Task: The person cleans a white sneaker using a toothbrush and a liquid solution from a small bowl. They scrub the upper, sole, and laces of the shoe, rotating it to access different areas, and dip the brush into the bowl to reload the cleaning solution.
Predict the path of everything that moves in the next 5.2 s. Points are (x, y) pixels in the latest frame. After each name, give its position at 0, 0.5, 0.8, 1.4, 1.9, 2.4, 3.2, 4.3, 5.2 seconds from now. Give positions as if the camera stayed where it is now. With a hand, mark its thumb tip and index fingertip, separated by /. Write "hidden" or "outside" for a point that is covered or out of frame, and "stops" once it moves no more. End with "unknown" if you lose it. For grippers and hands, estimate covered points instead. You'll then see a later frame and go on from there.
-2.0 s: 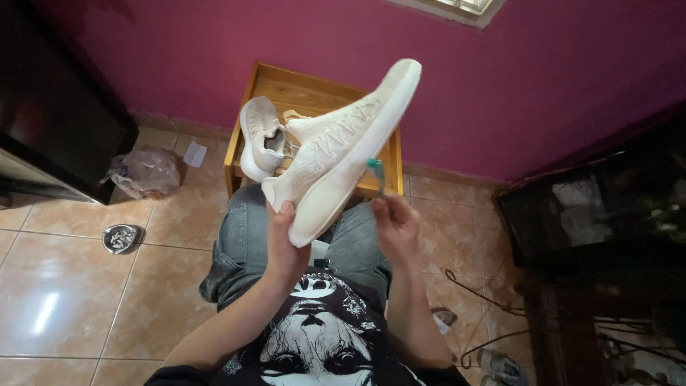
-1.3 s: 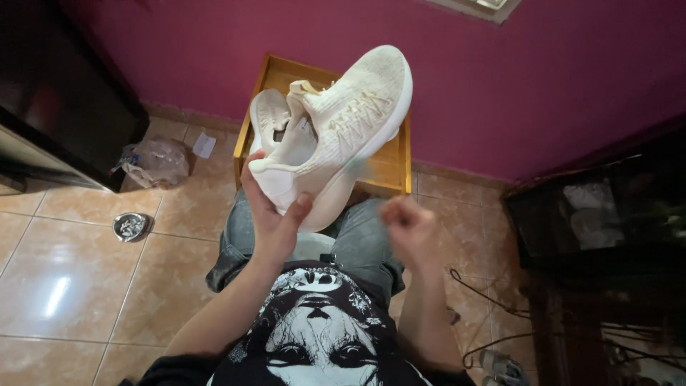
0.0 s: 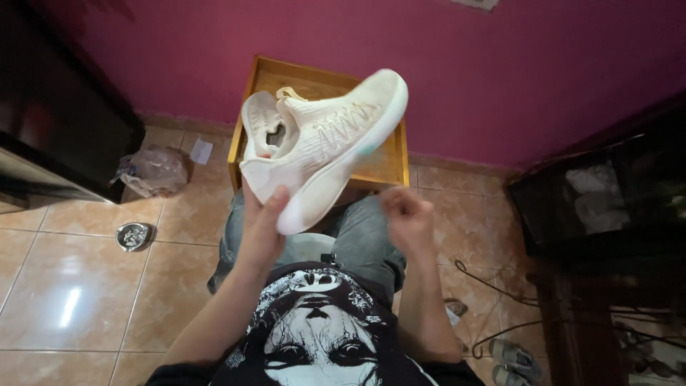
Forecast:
white knit sneaker: (325, 148) (291, 135) (288, 136) (307, 141) (305, 141) (297, 143) (288, 142) (304, 149) (300, 153)
teal toothbrush: (377, 174) (334, 218) (337, 196) (351, 201) (350, 212) (368, 187) (342, 200) (333, 226) (363, 186)
left hand: (287, 186)/(257, 153) (297, 182)/(252, 163) (293, 180)/(251, 165) (313, 188)/(272, 162) (308, 185)/(268, 160) (290, 184)/(256, 164) (269, 179)/(243, 168) (301, 186)/(266, 171) (289, 175)/(261, 169)
right hand: (383, 195)/(381, 206) (344, 227)/(355, 232) (347, 212)/(356, 223) (372, 218)/(373, 226) (365, 223)/(371, 231) (375, 203)/(379, 215) (346, 212)/(353, 217) (340, 217)/(359, 220) (374, 184)/(377, 196)

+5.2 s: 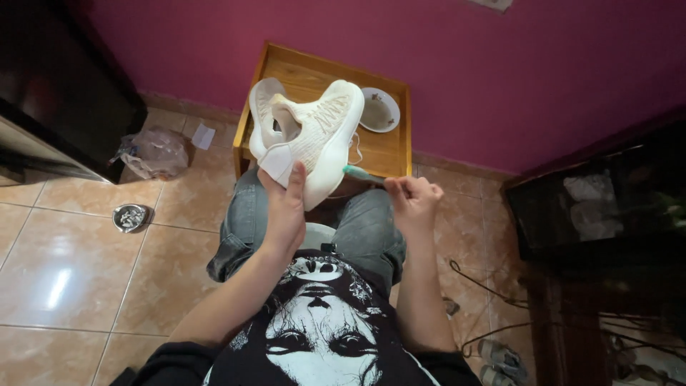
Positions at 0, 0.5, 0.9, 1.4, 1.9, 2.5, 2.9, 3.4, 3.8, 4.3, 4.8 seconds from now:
white knit sneaker: (314, 142) (320, 149) (319, 146) (311, 141) (322, 139) (333, 141) (314, 127) (304, 123) (292, 126) stops
teal toothbrush: (374, 179) (346, 199) (351, 196) (373, 175) (372, 180) (374, 186) (365, 188) (356, 195) (357, 196) (353, 199) (339, 206)
left hand: (303, 163)/(273, 156) (305, 162)/(281, 157) (306, 161)/(275, 154) (301, 159)/(267, 155) (323, 171)/(285, 146) (327, 174)/(298, 142) (333, 176)/(295, 157) (336, 182)/(296, 171) (325, 174)/(286, 174) (321, 166)/(282, 169) (321, 168)/(281, 170)
right hand: (386, 178)/(388, 190) (357, 192)/(362, 201) (358, 192)/(365, 202) (384, 175)/(386, 191) (380, 180)/(386, 196) (383, 188)/(391, 199) (377, 187)/(392, 199) (366, 194)/(384, 202) (369, 194)/(384, 202) (364, 197)/(379, 204) (350, 207)/(367, 207)

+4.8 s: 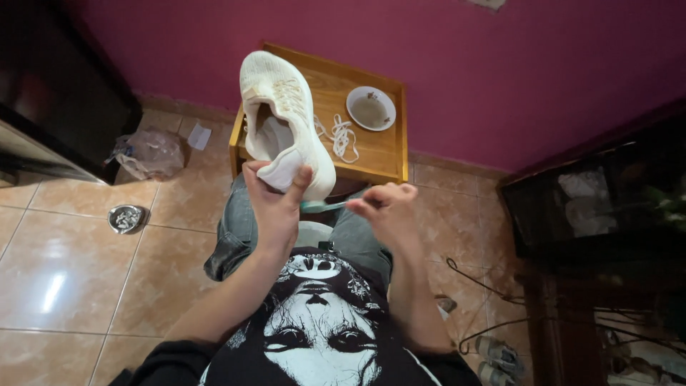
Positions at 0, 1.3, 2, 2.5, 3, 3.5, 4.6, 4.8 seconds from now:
white knit sneaker: (284, 127) (354, 159) (367, 182) (380, 193) (372, 199) (341, 189) (337, 179) (340, 171)
teal toothbrush: (334, 206) (499, 163) (491, 178) (491, 176) (478, 172) (435, 157) (357, 161) (381, 143)
left hand: (315, 167)/(275, 170) (275, 165)/(282, 134) (286, 183)/(302, 131) (344, 242)/(347, 172) (361, 236)/(359, 175) (328, 195)/(318, 148) (335, 188)/(317, 146) (342, 191)/(320, 148)
right hand: (345, 206)/(362, 206) (499, 180)/(466, 192) (457, 170)/(444, 173) (429, 170)/(442, 189) (388, 198)/(428, 189) (432, 180)/(408, 189) (367, 196)/(367, 176) (385, 182)/(391, 156)

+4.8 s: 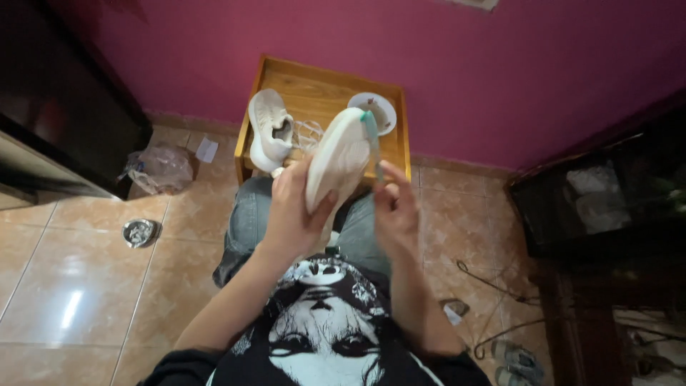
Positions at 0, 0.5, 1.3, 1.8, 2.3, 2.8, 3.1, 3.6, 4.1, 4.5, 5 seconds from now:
white knit sneaker: (336, 177) (335, 174) (336, 187) (312, 188) (269, 162) (319, 172) (368, 161) (324, 134) (311, 131) (317, 131) (318, 120)
teal toothbrush: (375, 148) (397, 153) (426, 191) (355, 204) (329, 194) (431, 174) (492, 189) (386, 188) (338, 172) (343, 164) (352, 150)
left hand: (338, 196)/(315, 155) (348, 201)/(330, 157) (344, 225)/(311, 160) (312, 210)/(289, 169) (223, 189)/(192, 157) (230, 210)/(232, 179) (275, 204)/(291, 153) (280, 190)/(245, 151) (284, 192)/(232, 158) (276, 197)/(236, 159) (250, 192)/(242, 153)
right hand: (381, 186)/(385, 160) (400, 186)/(385, 180) (354, 208)/(394, 208) (370, 216)/(355, 231) (347, 210)/(344, 225) (423, 186)/(383, 171) (466, 186)/(435, 166) (404, 195)/(375, 203) (353, 161)/(369, 180) (363, 163)/(378, 186) (374, 157)/(369, 168)

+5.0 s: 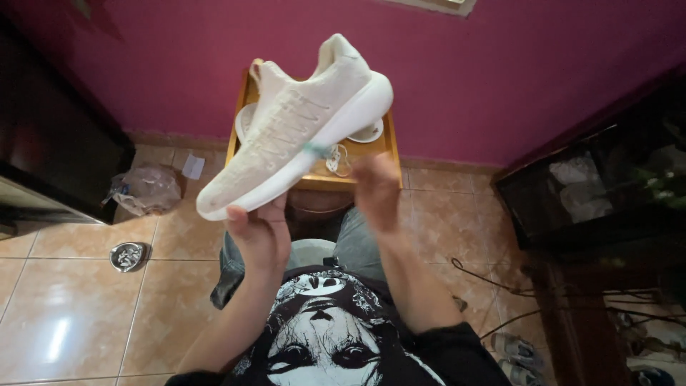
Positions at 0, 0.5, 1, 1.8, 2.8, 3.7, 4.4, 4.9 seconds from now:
white knit sneaker: (297, 131) (320, 127) (300, 127) (307, 135) (297, 137) (291, 148) (295, 159) (297, 173)
teal toothbrush: (334, 158) (384, 146) (339, 150) (360, 138) (391, 125) (355, 159) (379, 162) (304, 218)
left hand: (233, 208)/(222, 169) (234, 214)/(251, 174) (230, 203)/(247, 169) (255, 213)/(232, 178) (257, 219)/(223, 179) (241, 222)/(214, 185) (262, 226)/(215, 177) (280, 230)/(215, 177)
right hand: (357, 163)/(353, 175) (362, 143)/(362, 157) (356, 169)/(351, 180) (382, 182)/(387, 181) (396, 145)/(402, 180) (363, 178)/(364, 201) (378, 193)/(370, 192) (330, 232)/(322, 221)

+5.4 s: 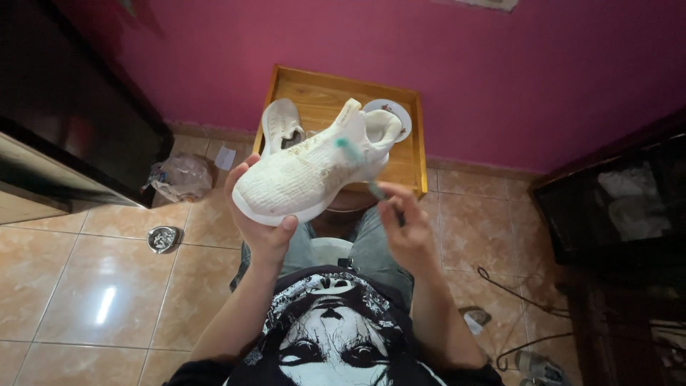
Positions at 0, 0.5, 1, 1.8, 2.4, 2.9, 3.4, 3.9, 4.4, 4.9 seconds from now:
white knit sneaker: (316, 167) (313, 168) (314, 168) (302, 160) (311, 155) (316, 153) (310, 151) (305, 148) (313, 148) (316, 150)
teal toothbrush: (366, 174) (352, 189) (373, 162) (372, 158) (316, 192) (322, 195) (351, 175) (397, 149) (414, 142) (366, 165)
left hand: (303, 219)/(242, 166) (316, 221)/(252, 171) (323, 213)/(258, 168) (296, 204)/(229, 170) (268, 209)/(229, 178) (269, 204)/(235, 176) (255, 206)/(225, 175) (251, 206)/(221, 173) (241, 209)/(232, 162) (247, 212)/(232, 164)
right hand: (381, 205)/(376, 187) (374, 211)/(367, 195) (393, 198)/(386, 182) (388, 193)/(381, 176) (338, 223)/(332, 207) (349, 221)/(345, 217) (362, 202)/(362, 187) (400, 185)/(399, 167) (415, 183)/(416, 161) (377, 199)/(379, 179)

